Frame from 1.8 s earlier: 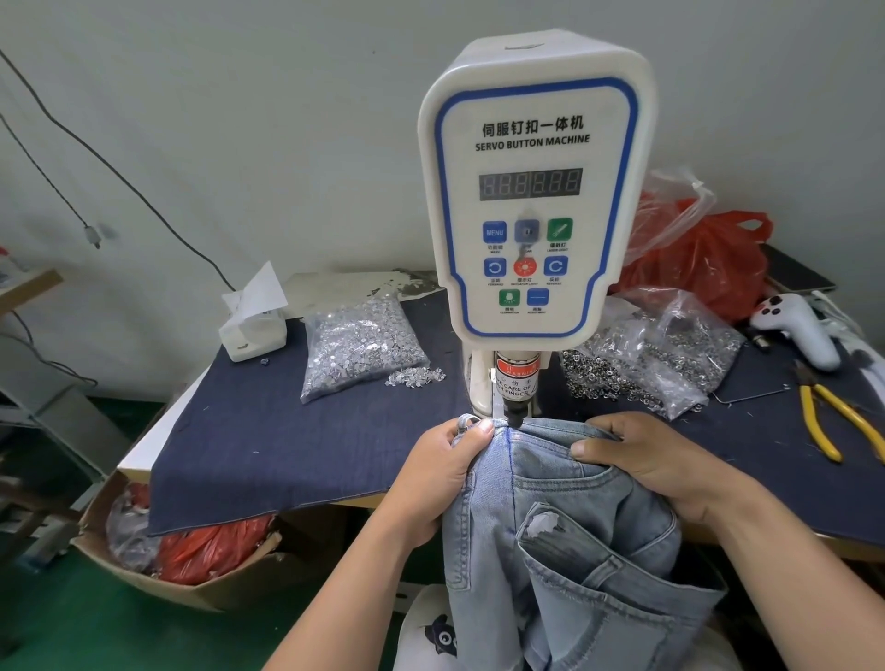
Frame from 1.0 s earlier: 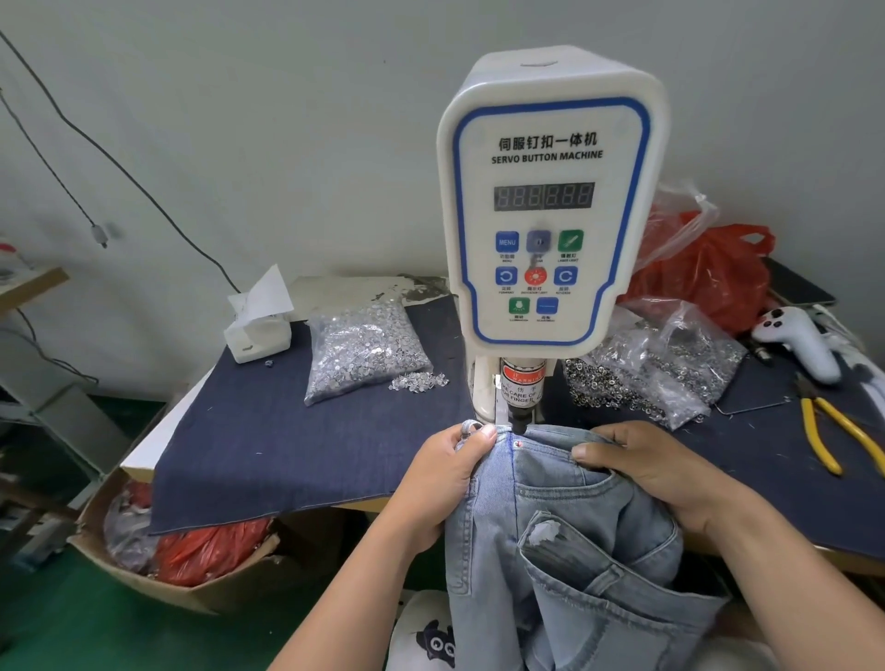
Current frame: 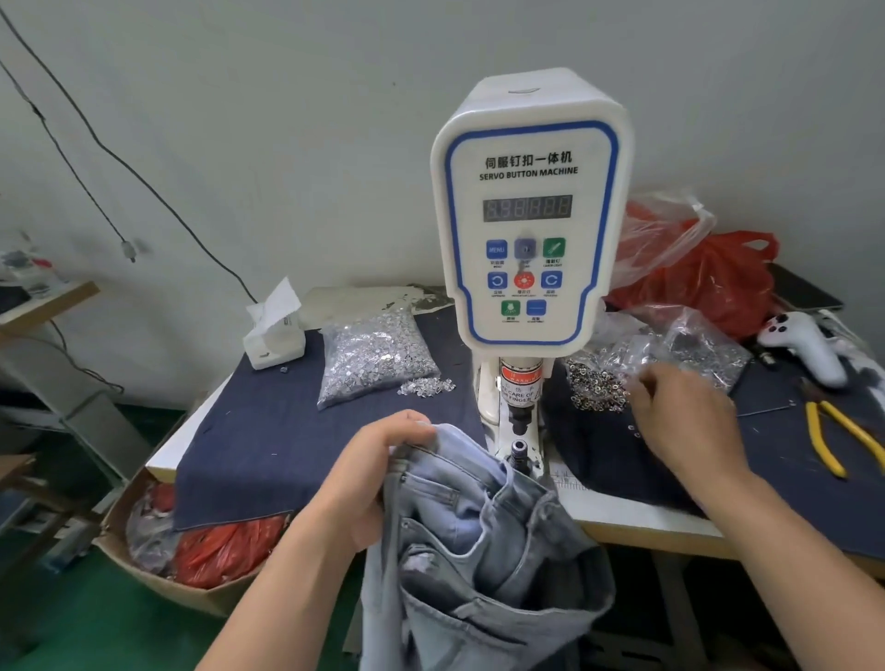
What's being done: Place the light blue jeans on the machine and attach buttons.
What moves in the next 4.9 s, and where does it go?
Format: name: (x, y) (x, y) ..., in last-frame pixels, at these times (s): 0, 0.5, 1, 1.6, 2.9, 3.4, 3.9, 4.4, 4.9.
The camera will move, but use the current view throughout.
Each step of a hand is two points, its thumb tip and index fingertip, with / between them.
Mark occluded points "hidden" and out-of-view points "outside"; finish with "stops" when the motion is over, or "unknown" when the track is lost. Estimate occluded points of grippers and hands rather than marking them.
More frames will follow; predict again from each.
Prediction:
light blue jeans: (477, 560) (448, 545) (459, 546) (462, 547) (496, 552) (504, 563) (515, 570) (523, 567) (530, 568)
left hand: (444, 443)/(424, 442) (391, 387)/(396, 410) (404, 391)/(401, 382) (412, 388)/(411, 391) (464, 420)/(468, 416) (486, 434)/(490, 436) (500, 442)/(497, 440) (514, 434)/(514, 433) (518, 440)/(518, 441)
right hand: (633, 382)/(641, 393) (605, 415)/(624, 410) (626, 407)/(627, 411) (642, 411)/(635, 400) (530, 440)/(531, 443) (522, 445)/(523, 448) (525, 439)/(521, 443) (589, 434)/(569, 436) (597, 436)/(577, 438)

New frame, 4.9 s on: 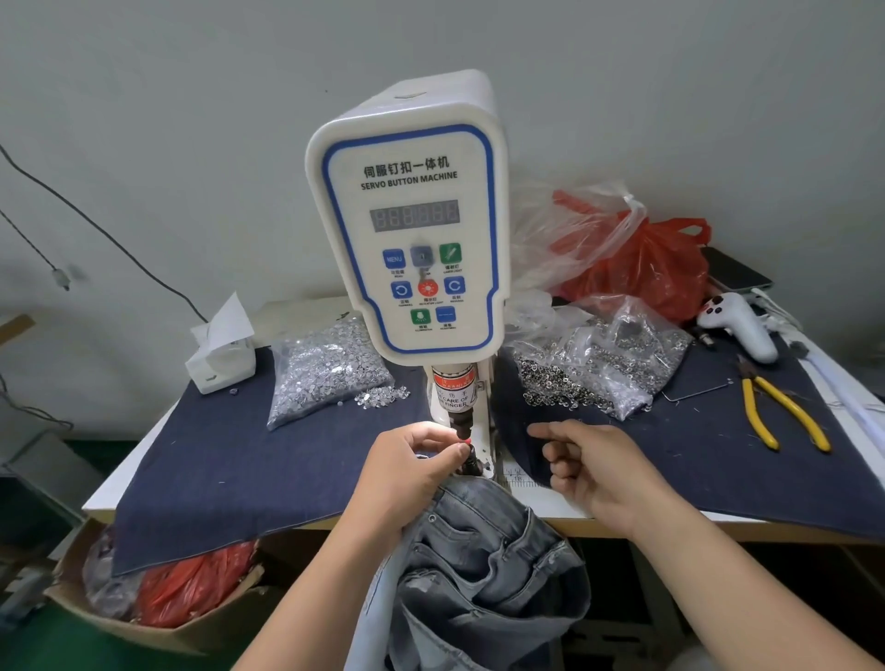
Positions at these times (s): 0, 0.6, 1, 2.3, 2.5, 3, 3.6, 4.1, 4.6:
light blue jeans: (481, 574) (478, 586) (504, 586) (512, 538) (511, 538) (508, 545) (510, 544) (509, 542) (504, 548)
left hand: (464, 445)/(464, 446) (425, 413)/(439, 444) (436, 489)/(440, 497) (427, 417)/(422, 455) (426, 420)/(425, 450) (429, 420)/(436, 451) (429, 422)/(442, 446) (432, 423)/(442, 448) (434, 432)/(445, 445)
right hand: (545, 433)/(527, 436) (477, 550)/(496, 532) (496, 506)/(516, 514) (488, 442)/(520, 462) (491, 441)/(506, 462) (495, 440)/(514, 460) (501, 436)/(501, 458) (500, 437)/(507, 458) (493, 441)/(519, 458)

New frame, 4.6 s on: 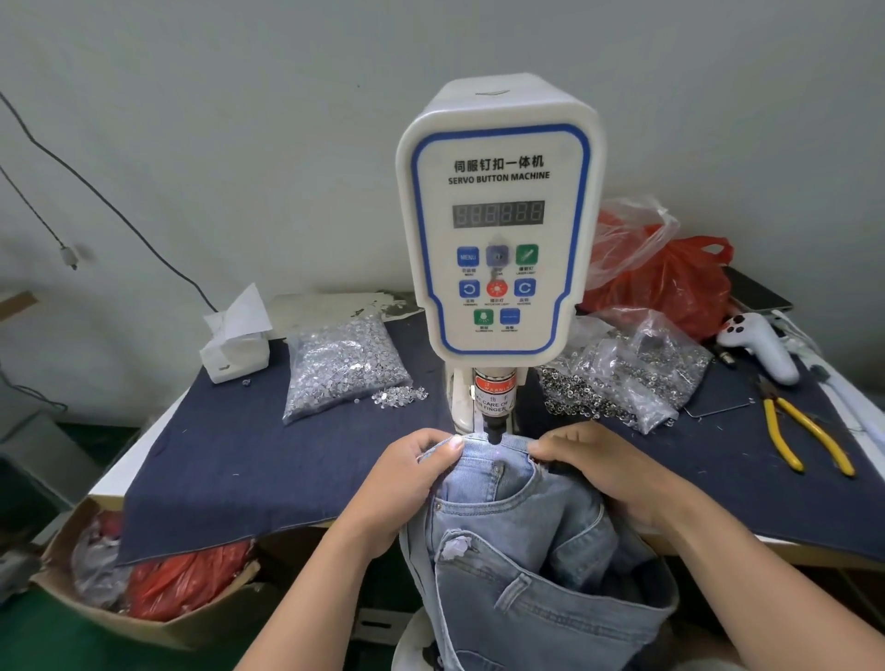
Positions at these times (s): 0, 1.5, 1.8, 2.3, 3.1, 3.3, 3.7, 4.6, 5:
light blue jeans: (532, 556) (436, 543) (438, 544) (440, 545) (434, 555) (440, 576) (468, 613) (508, 595) (508, 601)
left hand: (463, 435)/(471, 449) (391, 393)/(382, 392) (388, 395)/(385, 394) (384, 401)/(390, 400) (358, 399)/(358, 400) (367, 423)/(360, 419) (426, 466)/(424, 465) (479, 445)/(486, 439) (474, 446)/(480, 442)
right hand: (525, 447)/(549, 466) (610, 399)/(613, 404) (613, 407)/(613, 397) (617, 394)/(615, 393) (601, 394)/(608, 392) (533, 419)/(531, 428) (492, 444)/(503, 452) (505, 445)/(513, 450) (494, 437)/(506, 451)

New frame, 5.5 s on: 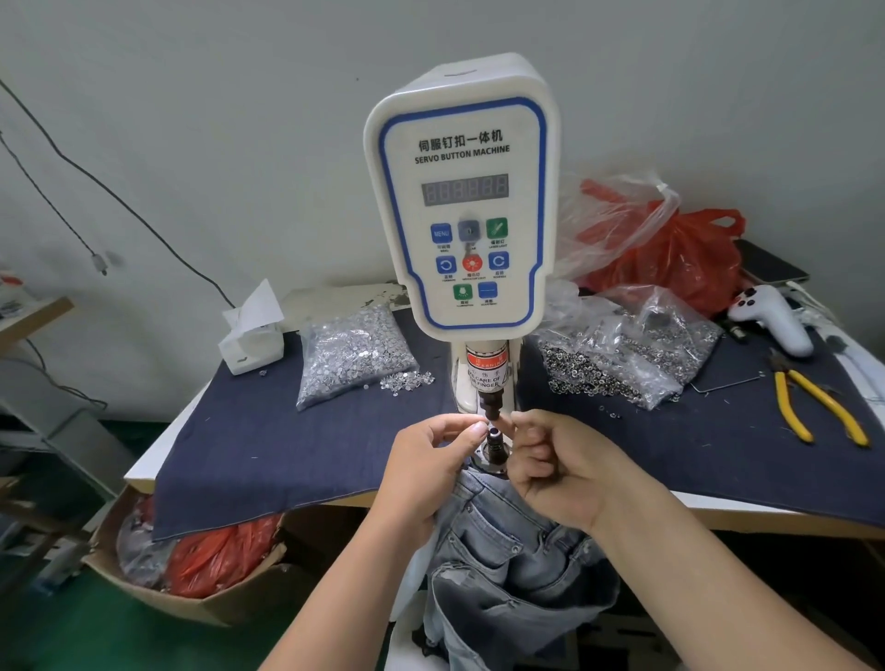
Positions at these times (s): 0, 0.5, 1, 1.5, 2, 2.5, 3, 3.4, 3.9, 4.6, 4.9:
light blue jeans: (509, 570) (518, 572) (518, 574) (514, 567) (532, 574) (536, 582) (481, 580) (514, 588) (525, 568) (535, 577) (521, 599)
left hand: (481, 424)/(485, 419) (492, 426)/(494, 423) (495, 429)/(492, 423) (417, 398)/(420, 419) (475, 463)/(490, 494) (495, 490)/(481, 510) (459, 444)/(446, 464) (441, 449)/(445, 467) (454, 470)/(438, 468) (466, 429)/(468, 445) (439, 418)/(488, 456)
right hand: (503, 419)/(499, 419) (546, 417)/(524, 422) (556, 426)/(534, 438) (542, 529)/(574, 524) (534, 511)/(520, 477) (543, 467)/(519, 459) (569, 472)/(542, 450) (528, 424)/(514, 445) (531, 426)/(561, 448) (516, 483)/(510, 437) (500, 512)/(485, 473)

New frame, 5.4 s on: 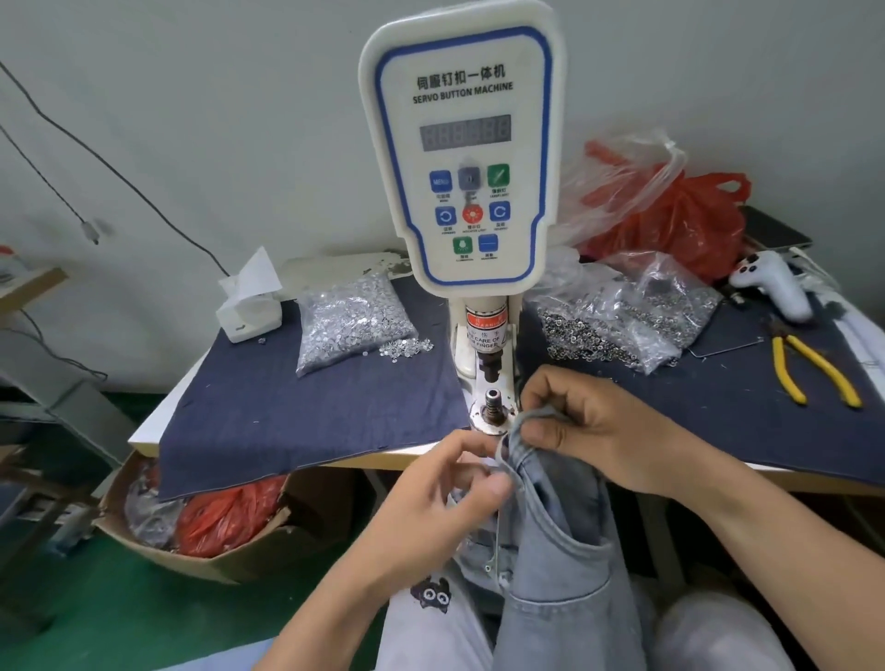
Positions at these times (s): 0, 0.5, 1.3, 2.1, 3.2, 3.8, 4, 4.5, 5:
light blue jeans: (553, 553) (568, 548) (522, 532) (521, 488) (525, 492) (524, 490) stops
left hand: (509, 474)/(507, 455) (535, 469)/(538, 469) (483, 422)/(495, 457) (464, 366)/(451, 407) (464, 367)/(481, 402) (465, 367)/(482, 402) (467, 367)/(475, 406) (465, 367)/(482, 401) (465, 369)/(477, 407)
right hand: (523, 432)/(528, 423) (537, 419)/(543, 418) (555, 453)/(555, 458) (534, 380)/(550, 399) (536, 392)/(537, 409) (536, 395)/(537, 410) (536, 396)/(536, 409) (535, 396)/(538, 410) (530, 394)/(544, 412)

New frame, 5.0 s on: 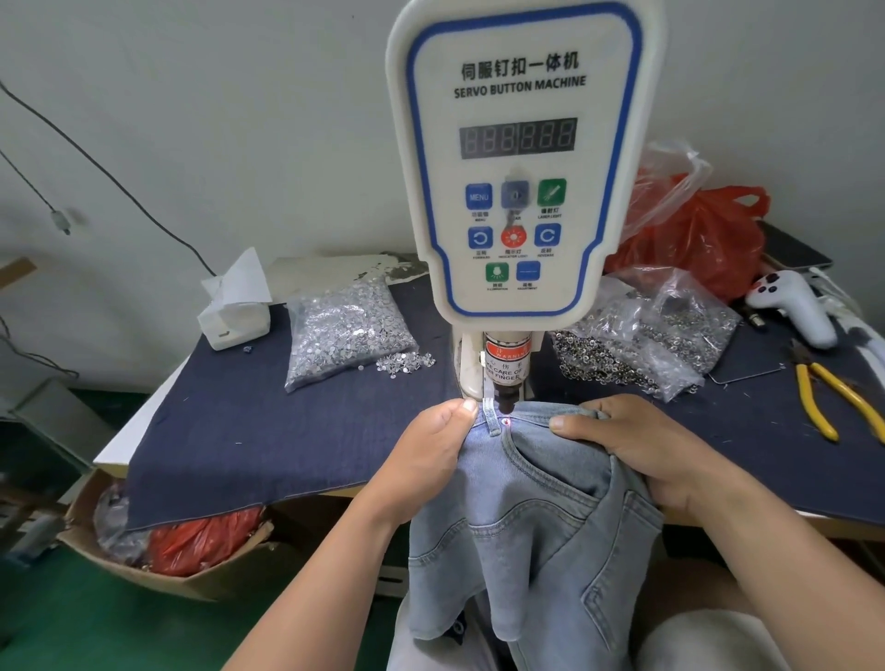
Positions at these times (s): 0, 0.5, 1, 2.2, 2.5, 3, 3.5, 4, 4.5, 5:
light blue jeans: (532, 533) (541, 559) (462, 559) (446, 547) (450, 553) (455, 560) (501, 559) (553, 549) (555, 560) (560, 572)
left hand: (475, 393)/(485, 433) (517, 460)/(511, 482) (428, 415)/(455, 435) (379, 372)/(407, 425) (370, 381)/(400, 426) (384, 390)/(404, 434) (445, 418)/(415, 455) (360, 357)/(354, 365) (412, 376)/(420, 370) (501, 416)/(503, 413)
right hand: (548, 425)/(561, 443) (544, 434)/(549, 462) (636, 382)/(650, 381) (509, 414)/(509, 421) (506, 413)/(509, 424) (510, 413)/(499, 422) (533, 490)/(541, 468) (539, 475)/(548, 458) stops

